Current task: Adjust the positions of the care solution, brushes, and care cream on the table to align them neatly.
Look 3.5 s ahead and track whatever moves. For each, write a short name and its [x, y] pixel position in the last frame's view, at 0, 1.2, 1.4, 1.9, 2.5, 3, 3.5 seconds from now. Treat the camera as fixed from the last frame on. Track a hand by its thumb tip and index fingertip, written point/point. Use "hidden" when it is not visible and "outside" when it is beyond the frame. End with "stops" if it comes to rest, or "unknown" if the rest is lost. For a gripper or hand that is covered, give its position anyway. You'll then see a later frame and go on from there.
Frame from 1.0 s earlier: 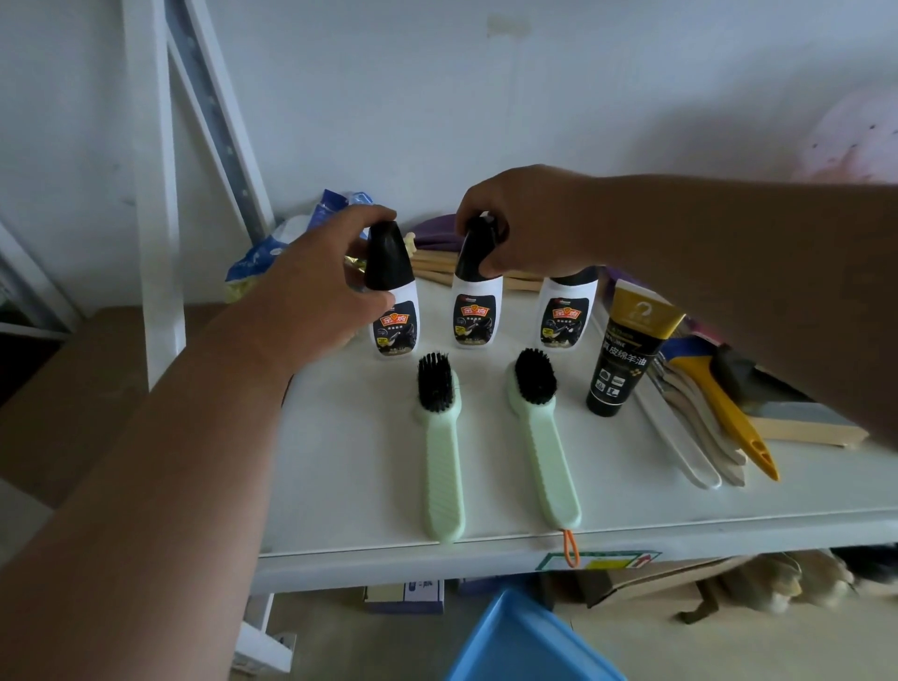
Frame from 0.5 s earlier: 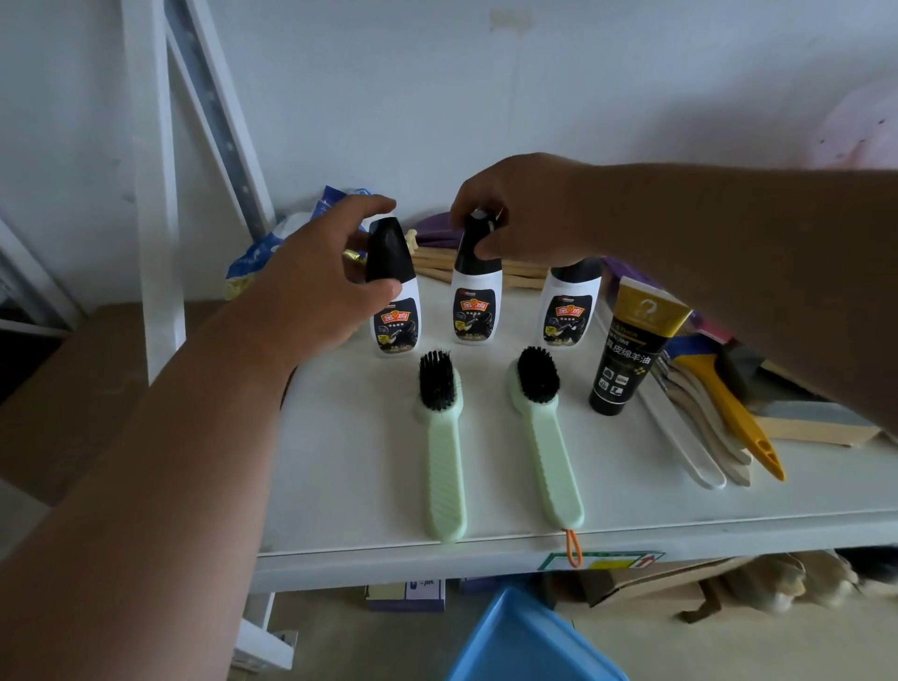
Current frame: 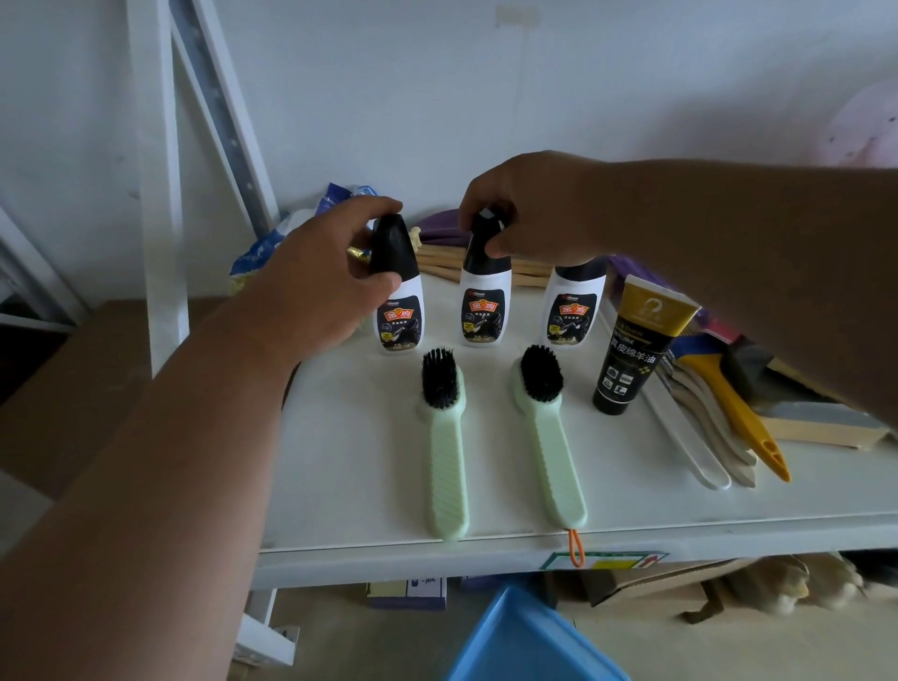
left hand: [391, 274]/[400, 202] [397, 317]/[391, 206] [396, 311]/[396, 216] [396, 309]/[393, 213] [396, 314]/[392, 212] [396, 296]/[381, 186] [394, 284]/[395, 181]
right hand: [490, 244]/[463, 229] [589, 263]/[577, 236] [593, 256]/[582, 234] [595, 256]/[585, 232] [595, 259]/[583, 227] [590, 268]/[572, 181] [584, 244]/[571, 177]

